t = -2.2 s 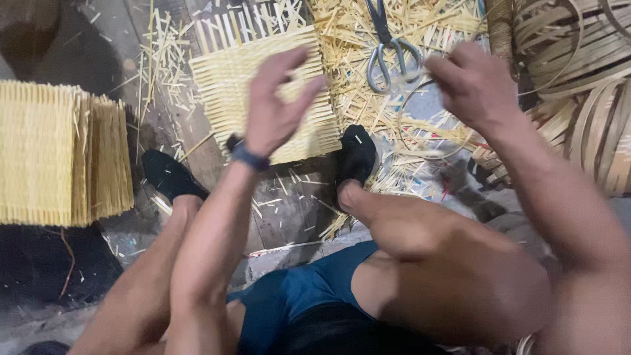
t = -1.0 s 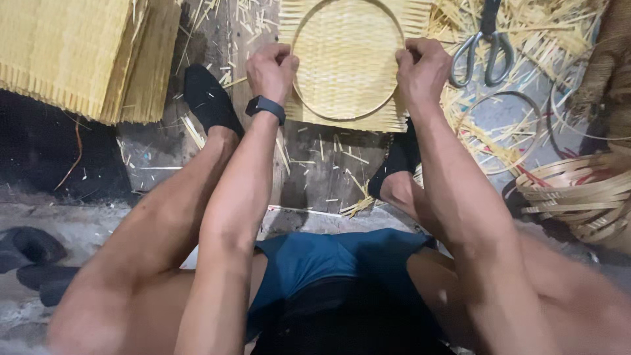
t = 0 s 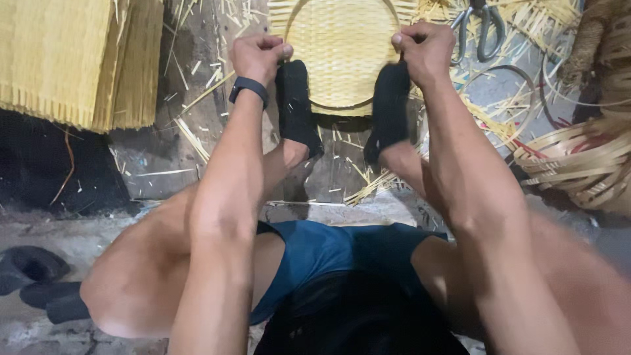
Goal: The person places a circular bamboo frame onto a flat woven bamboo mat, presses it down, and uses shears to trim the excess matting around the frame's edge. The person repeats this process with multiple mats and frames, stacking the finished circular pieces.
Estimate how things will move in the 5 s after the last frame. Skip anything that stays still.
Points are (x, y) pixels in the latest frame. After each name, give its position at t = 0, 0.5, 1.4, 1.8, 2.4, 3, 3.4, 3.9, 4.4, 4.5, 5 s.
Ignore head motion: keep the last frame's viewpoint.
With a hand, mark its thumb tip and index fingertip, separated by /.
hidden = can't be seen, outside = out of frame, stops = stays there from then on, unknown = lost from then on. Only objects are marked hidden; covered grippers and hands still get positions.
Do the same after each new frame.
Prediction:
square woven bamboo mat: (341, 47) (352, 47) (342, 58) (341, 48) (346, 43) outside (333, 45) (331, 16) (348, 16) (349, 22) (352, 33)
thin circular bamboo hoop: (341, 47) (347, 59) (339, 71) (342, 65) (345, 56) (334, 55) (325, 53) (328, 40) (341, 39) (341, 41) (336, 51)
round wooden mold with handle: hidden hidden hidden hidden hidden hidden (328, 57) (328, 40) (343, 38) (344, 41) (338, 53)
large metal shears: (478, 6) (478, 6) (478, 6) (478, 6) (478, 6) (478, 6) (478, 6) (478, 6) (478, 6) (459, 26) (456, 56)
right hand: (397, 38)/(401, 33) (312, 118)/(315, 72) outside/(367, 25) (289, 23)/(309, 16) (314, 119)/(313, 79) (433, 62)/(429, 44) (350, 92)/(355, 25) (331, 80)/(304, 31) (403, 36)/(427, 8) (434, 53)/(461, 34) (435, 93)/(435, 91)

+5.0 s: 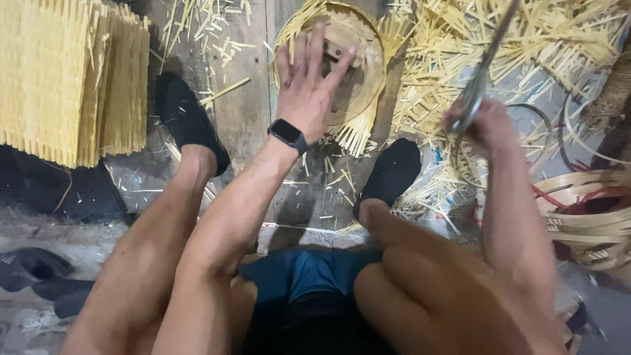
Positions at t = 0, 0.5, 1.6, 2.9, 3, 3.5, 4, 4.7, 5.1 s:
square woven bamboo mat: (331, 67) (335, 69) (349, 75) (341, 78) stops
thin circular bamboo hoop: (329, 65) (335, 67) (349, 75) (341, 78) stops
round wooden mold with handle: (331, 67) (337, 69) (351, 78) (343, 80) stops
large metal shears: (482, 71) (410, 57) (413, 53) (406, 42) (412, 47) (423, 50) stops
left hand: (314, 98)/(350, 48) (339, 106)/(352, 51) (352, 113)/(372, 63) (362, 111)/(376, 63) (360, 114)/(379, 67) (360, 107)/(319, 47) (374, 110)/(336, 47) (346, 122)/(366, 61) (373, 107)/(343, 48)
right hand: (454, 109)/(456, 104) (396, 97)/(408, 107) (426, 73)/(446, 70) (429, 58)/(445, 45) (432, 62)/(447, 45) (437, 75)/(463, 53) (421, 67)/(446, 48) (435, 68)/(443, 52) (433, 64)/(443, 51)

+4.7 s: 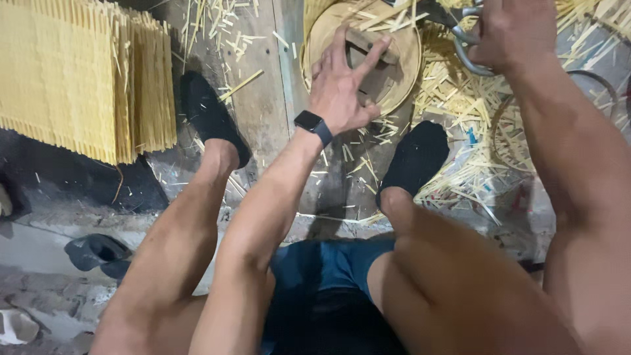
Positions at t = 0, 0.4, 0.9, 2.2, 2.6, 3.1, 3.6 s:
square woven bamboo mat: (361, 57) (358, 56) (369, 61) (371, 79) (375, 76) (384, 76) (377, 63)
thin circular bamboo hoop: (361, 57) (358, 56) (369, 61) (371, 79) (375, 76) (384, 76) (377, 63)
round wooden mold with handle: (361, 59) (358, 58) (369, 65) (368, 86) (371, 83) (381, 80) (377, 65)
large metal shears: (449, 18) (449, 16) (437, 26) outside stops
left hand: (369, 106)/(385, 38) (395, 88)/(359, 26) (390, 103)/(393, 39) (362, 27)/(357, 18) (321, 44)/(317, 46) (330, 71)/(324, 67) (342, 102)/(348, 100)
right hand: (472, 35)/(482, 16) (470, 32)/(483, 15) (460, 42)/(478, 27) (418, 63)/(426, 63) (428, 34)/(435, 19) (430, 88)/(431, 95) (412, 93)/(410, 103)

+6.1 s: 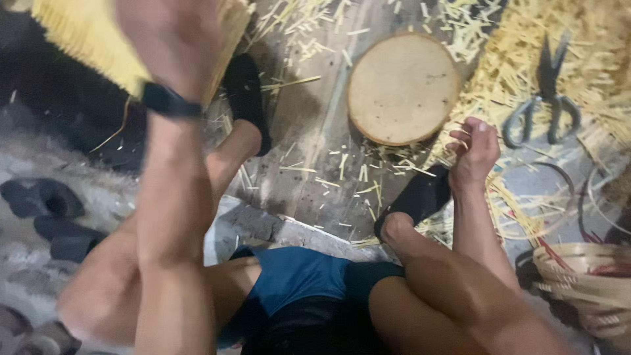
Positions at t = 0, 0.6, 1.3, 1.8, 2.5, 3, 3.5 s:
square woven bamboo mat: hidden (403, 96) (380, 75) (412, 94) stops
thin circular bamboo hoop: hidden hidden hidden (557, 188) (445, 90) (409, 89) (408, 93)
right hand: (485, 123)/(469, 121) (440, 117)/(451, 111) (528, 213)/(545, 226) outside (570, 53)/(553, 97) (471, 89)/(478, 80) (469, 93)/(476, 90)

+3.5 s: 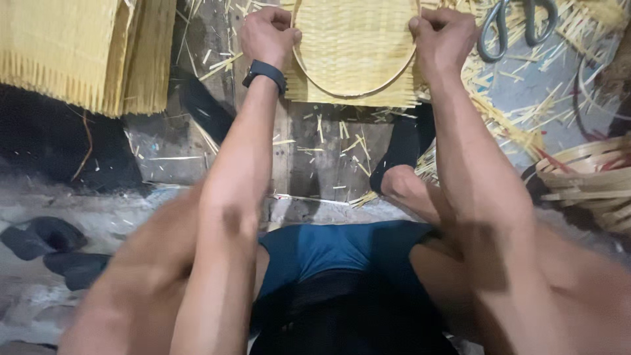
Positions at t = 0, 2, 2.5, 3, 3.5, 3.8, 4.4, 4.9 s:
round wooden mold with handle: hidden hidden hidden hidden (364, 28) (352, 32) (365, 35) (365, 29)
large metal shears: (513, 3) (513, 3) (513, 3) (513, 3) (513, 3) (513, 3) (513, 3) (486, 20)
square woven bamboo mat: (355, 37) (356, 36) (359, 26) (360, 26) (368, 37) (355, 33) (371, 27) (375, 18)
thin circular bamboo hoop: (355, 35) (353, 48) (359, 40) (359, 28) (365, 30) (354, 35) (368, 37) (364, 31)
left hand: (296, 32)/(289, 19) outside (296, 9)/(287, 8) (316, 4)/outside (340, 88)/(353, 77) (286, 67)/(287, 51) (320, 31)/(311, 1) (374, 54)/outside
right hand: (416, 18)/(422, 13) outside/(391, 1) outside unknown

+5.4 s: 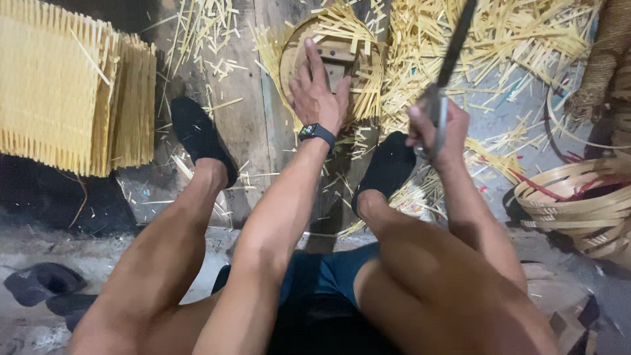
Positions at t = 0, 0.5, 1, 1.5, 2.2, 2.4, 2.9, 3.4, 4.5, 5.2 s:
round wooden mold with handle: (327, 71) (330, 73) (335, 79) (338, 82) (349, 88) (339, 83) (342, 93) (340, 94) (336, 98) (334, 93)
large metal shears: (441, 87) (440, 82) (420, 79) (396, 57) (401, 51) (412, 53) (396, 61) (400, 64) (390, 60) (392, 68)
square woven bamboo mat: (329, 71) (332, 73) (337, 79) (338, 84) (349, 88) (339, 83) (342, 93) (338, 94) stops
thin circular bamboo hoop: (329, 69) (331, 71) (337, 79) (338, 84) (348, 86) (339, 82) (342, 91) (338, 94) stops
left hand: (346, 82)/(306, 40) (344, 94)/(322, 39) (343, 109)/(344, 49) (332, 112)/(356, 58) (364, 118)/(343, 49) (347, 121)/(349, 50) (371, 117)/(338, 61) (346, 136)/(357, 72) (352, 127)/(363, 90) (366, 122)/(329, 71)
right hand: (406, 109)/(414, 112) (419, 107)/(442, 103) (416, 90)/(438, 82) (415, 73)/(431, 61) (432, 63)/(456, 55) (437, 68)/(455, 61) (432, 63)/(445, 62) (427, 69)/(437, 65) (411, 75)/(429, 59) (407, 77)/(431, 57)

